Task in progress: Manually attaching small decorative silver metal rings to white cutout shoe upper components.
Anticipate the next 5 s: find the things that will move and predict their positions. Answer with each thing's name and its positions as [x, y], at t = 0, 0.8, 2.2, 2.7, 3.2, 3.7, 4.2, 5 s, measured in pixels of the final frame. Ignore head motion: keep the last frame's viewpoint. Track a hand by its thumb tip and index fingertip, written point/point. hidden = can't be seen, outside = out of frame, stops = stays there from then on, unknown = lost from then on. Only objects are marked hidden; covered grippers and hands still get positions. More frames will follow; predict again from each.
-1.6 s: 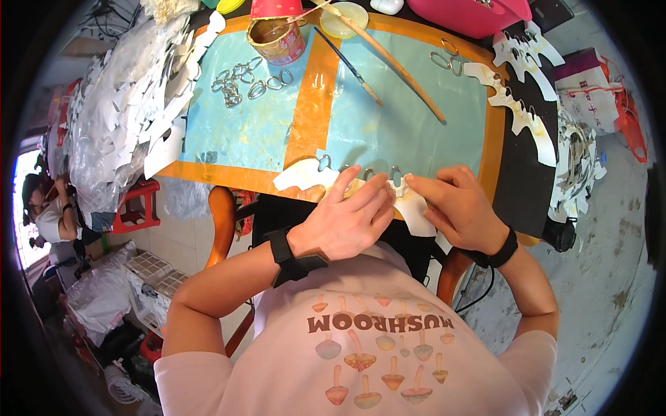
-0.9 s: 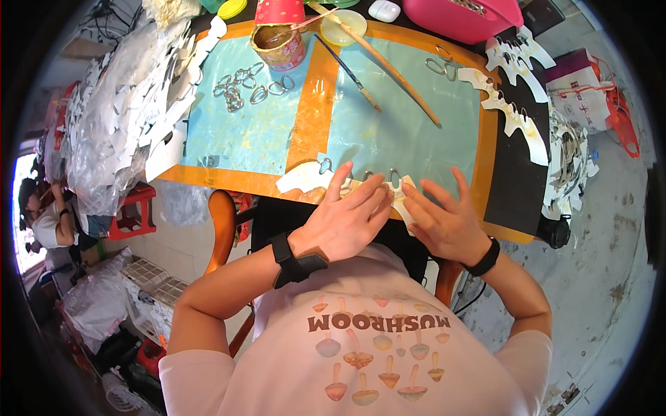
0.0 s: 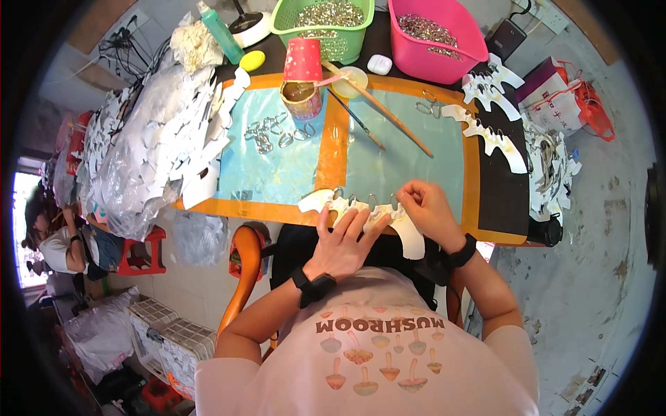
white cutout shoe upper with metal rings: [364, 212] [343, 210] [357, 194] [355, 204] [349, 189] [362, 199] [358, 204] [366, 202]
left hand: [365, 238]/[385, 218] [355, 213]/[365, 217] [355, 221]/[362, 198] [379, 238]/[377, 208] [372, 211]/[377, 206] [363, 207]/[367, 225] [371, 227]/[369, 237] [367, 214]/[379, 205]
right hand: [398, 193]/[400, 200] [376, 197]/[373, 203] [384, 181]/[376, 214] [383, 186]/[381, 217] [385, 196]/[386, 224] [399, 195]/[397, 216] [375, 195]/[379, 218] [383, 201]/[385, 221]

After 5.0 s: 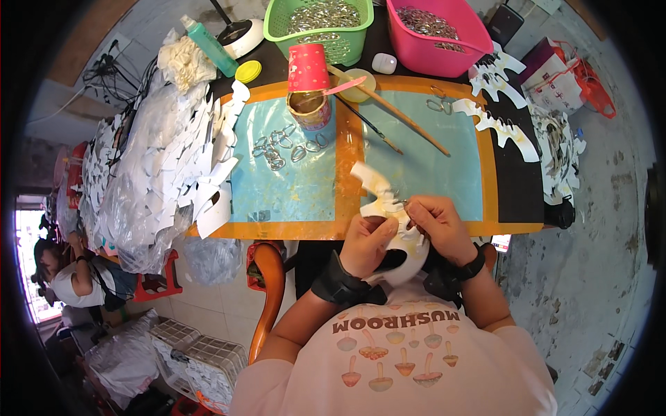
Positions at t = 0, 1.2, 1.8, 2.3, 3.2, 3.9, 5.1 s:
white cutout shoe upper with metal rings: [390, 210] [388, 225] [397, 215] [393, 218] [387, 218] [413, 213] [499, 111]
left hand: [392, 222]/[402, 211] [394, 235]/[387, 226] [387, 216]/[388, 206] [385, 214]/[388, 206] [379, 210]/[387, 212] [370, 196]/[371, 169] [406, 158]/[392, 185]
right hand: [408, 208]/[410, 227] [395, 213]/[395, 231] [409, 207]/[416, 214] [402, 202]/[398, 202] [394, 234]/[391, 224] [437, 215]/[428, 190] [542, 131]/[543, 138]

